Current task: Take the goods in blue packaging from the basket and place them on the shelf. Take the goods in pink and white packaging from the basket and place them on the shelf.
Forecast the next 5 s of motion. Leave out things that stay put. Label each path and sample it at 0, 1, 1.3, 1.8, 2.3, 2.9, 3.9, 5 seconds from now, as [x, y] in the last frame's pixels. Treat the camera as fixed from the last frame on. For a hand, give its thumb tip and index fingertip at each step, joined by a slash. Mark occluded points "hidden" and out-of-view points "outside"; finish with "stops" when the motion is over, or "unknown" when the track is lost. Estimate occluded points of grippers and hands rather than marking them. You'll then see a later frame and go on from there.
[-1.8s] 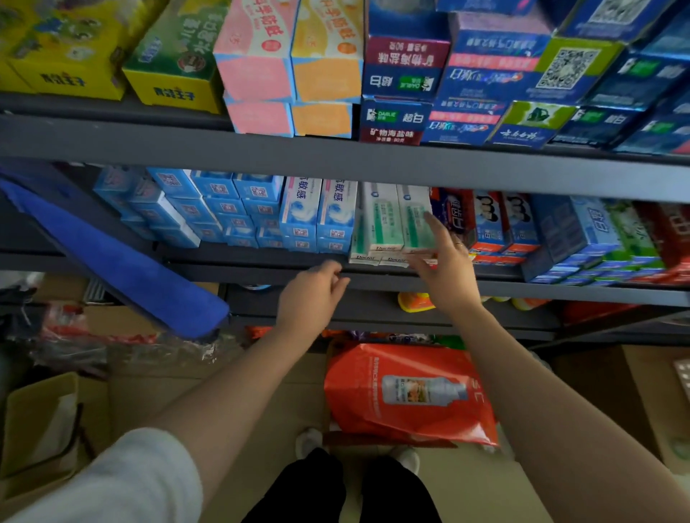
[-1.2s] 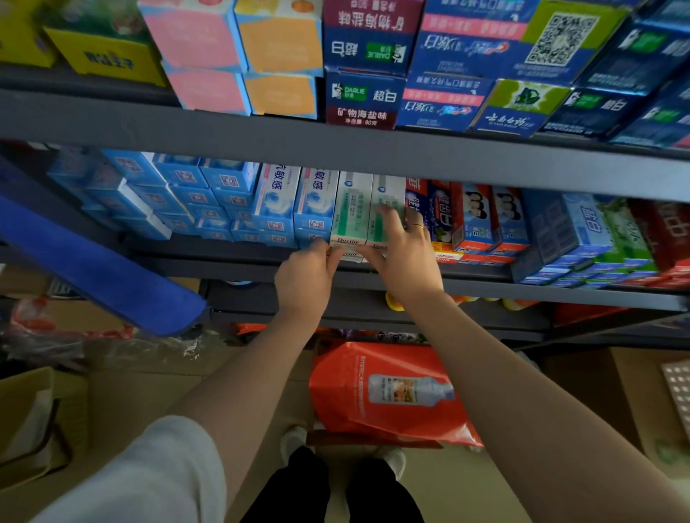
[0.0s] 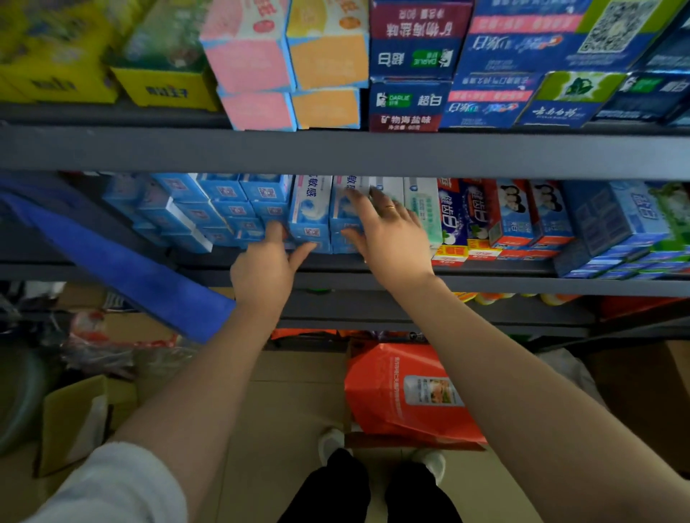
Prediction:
left hand: [312, 240]/[278, 233] [344, 294]/[331, 290] [462, 392]/[454, 370] outside outside outside outside outside
right hand: [347, 227]/[352, 186] [359, 265]/[376, 219] [534, 402]/[540, 378] outside outside outside outside outside

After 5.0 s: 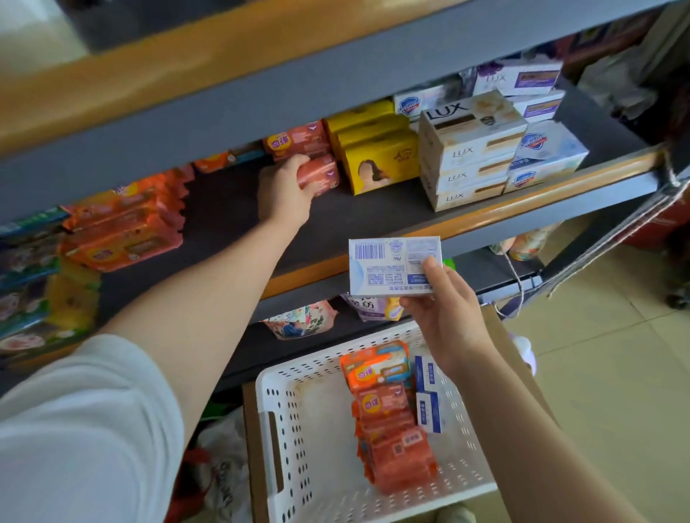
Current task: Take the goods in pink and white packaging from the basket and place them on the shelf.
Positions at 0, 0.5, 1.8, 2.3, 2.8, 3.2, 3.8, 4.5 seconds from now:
white and blue Safeguard soap box: [395, 265] [466, 273] [548, 133] [549, 131] [542, 127] [544, 137] stops
pink wrapped soap bar: hidden hidden hidden hidden hidden [381, 399] [381, 399] [414, 392]
left hand: [311, 183]/[304, 157] [471, 340]/[452, 264] [519, 214]/[528, 202] [481, 133]/[428, 110] [483, 147]/[455, 113] [453, 181]/[427, 134] [371, 422]/[368, 397] [365, 409]/[357, 381]
right hand: [424, 263]/[413, 271] [437, 299]/[413, 295] [587, 115]/[587, 133] [546, 169]/[556, 132] [541, 165]/[553, 122] [544, 175]/[564, 128] [401, 376]/[382, 361] [415, 416]/[407, 384]

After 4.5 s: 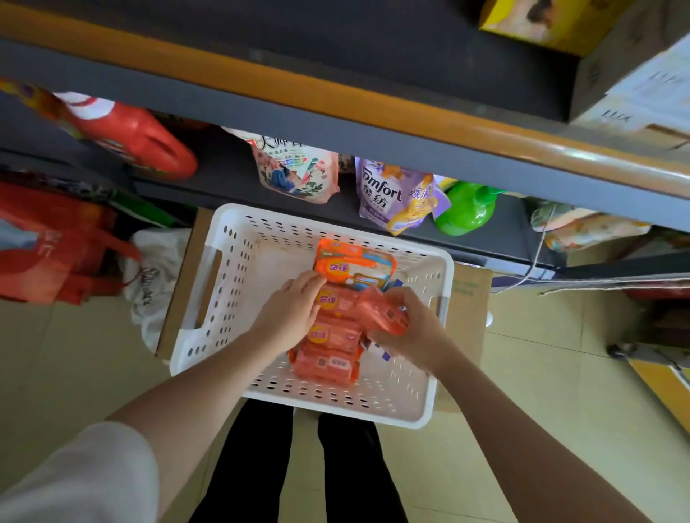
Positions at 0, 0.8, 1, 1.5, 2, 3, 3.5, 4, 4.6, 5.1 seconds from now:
pink wrapped soap bar: [381, 313] [392, 299] [391, 289] [439, 147] [474, 41] [429, 18] stops
pink wrapped soap bar: [336, 302] [338, 307] [314, 292] outside outside outside stops
pink wrapped soap bar: [333, 334] [333, 334] [333, 334] [333, 334] [333, 334] [333, 334] [333, 334] [332, 327] [307, 287] [289, 292]
pink wrapped soap bar: [326, 366] [326, 366] [326, 366] [326, 366] [326, 366] [326, 366] [326, 366] [326, 366] [326, 366] [313, 353]
left hand: [320, 300]/[325, 271] [333, 317]/[330, 294] [318, 298]/[308, 275] [305, 63]/outside outside [314, 180]/[326, 187] [309, 329]/[317, 306] [318, 336]/[315, 312] [287, 298]/[293, 269] [273, 306]/[278, 277]
right hand: [368, 334]/[378, 302] [407, 286]/[363, 294] [400, 292]/[364, 279] [440, 107]/[436, 104] outside outside [368, 310]/[367, 312] [350, 352]/[347, 346] [345, 344]/[335, 323] [307, 371]/[328, 337]

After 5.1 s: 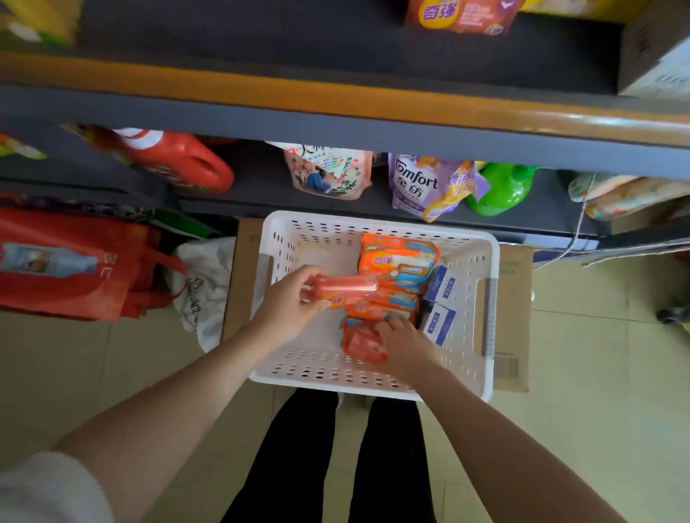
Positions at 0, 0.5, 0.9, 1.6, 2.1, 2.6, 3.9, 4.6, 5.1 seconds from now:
pink wrapped soap bar: [344, 289] [339, 244] [429, 55] outside [470, 8] stops
pink wrapped soap bar: [365, 344] [424, 296] [565, 142] [487, 27] [460, 51] [465, 60] stops
white and blue Safeguard soap box: [442, 286] [442, 286] [442, 286] [442, 286] [442, 286] [442, 286] [485, 269] outside outside
white and blue Safeguard soap box: [437, 322] [437, 322] [437, 322] [437, 322] [437, 322] [437, 322] [433, 311] [563, 284] [684, 258]
left hand: [328, 303]/[329, 276] [320, 263]/[323, 229] [381, 116]/[386, 37] [418, 36]/outside [392, 27]/outside [365, 285]/[380, 271] [437, 316]/[419, 300] [519, 270]/[524, 246] [657, 202]/[687, 217]
right hand: [363, 362]/[377, 327] [395, 326]/[392, 285] [546, 128]/[501, 137] [490, 49]/outside [509, 56]/[504, 63] [476, 290]/[465, 265] [496, 281]/[505, 250] outside/[656, 236] outside

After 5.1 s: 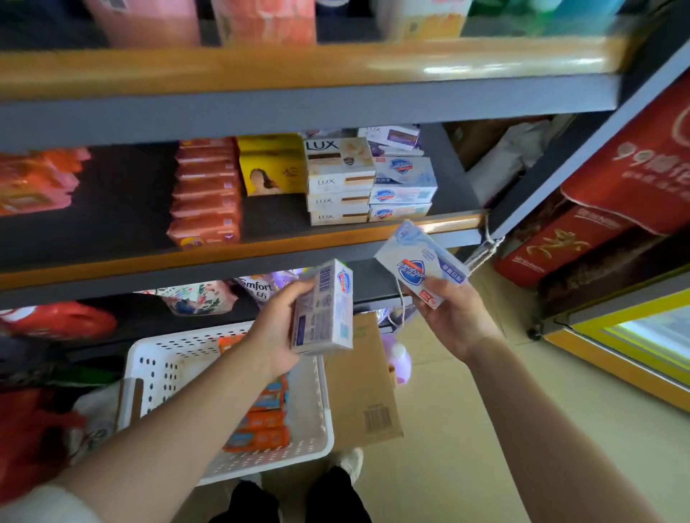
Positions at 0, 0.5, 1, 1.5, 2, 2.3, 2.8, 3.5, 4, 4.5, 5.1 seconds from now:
white and blue Safeguard soap box: [422, 264] [471, 199] [439, 161] [434, 163] [417, 170] stops
white and blue Safeguard soap box: [322, 307] [371, 264] [395, 243] [396, 240] [381, 249] [403, 261] [415, 254] [426, 234] [445, 145] [428, 144] [427, 149]
left hand: [315, 281]/[329, 285] [368, 258]/[358, 231] [385, 253]/[384, 211] [387, 252]/[388, 212] [369, 273]/[372, 236] [378, 273]/[392, 243] [383, 255]/[381, 228] [387, 222]/[394, 196] [407, 188]/[402, 118] [408, 168]/[403, 138] [407, 181]/[398, 123]
right hand: [418, 282]/[411, 252] [473, 179]/[456, 191] [441, 154]/[442, 150] [429, 192]/[456, 170] [433, 184]/[454, 168] [409, 257]/[382, 257] [426, 292]/[416, 254] [446, 228]/[457, 227] [470, 140]/[462, 158] [450, 170]/[453, 156] [443, 182]/[442, 167]

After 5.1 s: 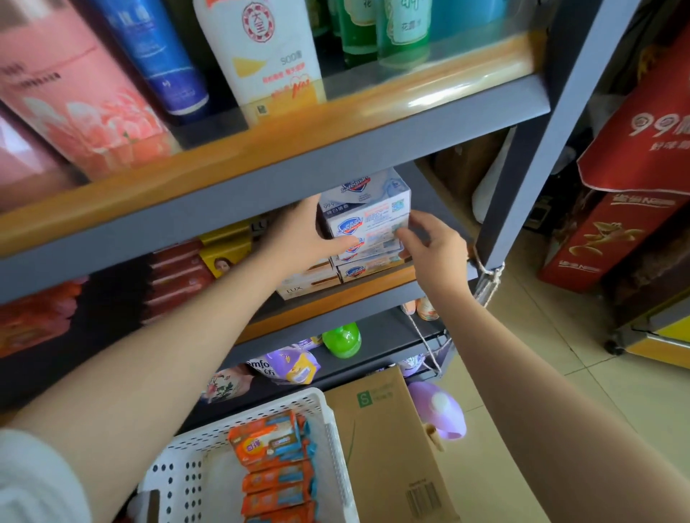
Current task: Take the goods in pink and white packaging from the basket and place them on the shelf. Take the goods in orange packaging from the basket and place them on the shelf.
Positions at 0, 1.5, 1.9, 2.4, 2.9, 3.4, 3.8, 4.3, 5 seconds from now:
orange and blue wrapped soap bar: [267, 439] [267, 439] [267, 439] [267, 439] [283, 431] [285, 441] [282, 450] [255, 452] [77, 374]
orange and blue wrapped soap bar: [278, 498] [278, 498] [278, 498] [278, 498] [274, 476] [275, 478] [252, 476] [235, 486] outside
left hand: [358, 238]/[335, 182] [324, 326]/[329, 300] [233, 505]/[241, 487] [236, 482]/[236, 457] [262, 485]/[255, 464] [264, 488]/[260, 474] [246, 472]/[239, 457] [234, 494]/[226, 475] outside
right hand: [402, 227]/[400, 210] [389, 294]/[384, 278] [292, 462]/[289, 457] [283, 453]/[281, 420] [297, 445]/[295, 423] [284, 451]/[295, 441] [282, 445]/[287, 449] [262, 472]/[254, 449] [78, 398]/[78, 368]

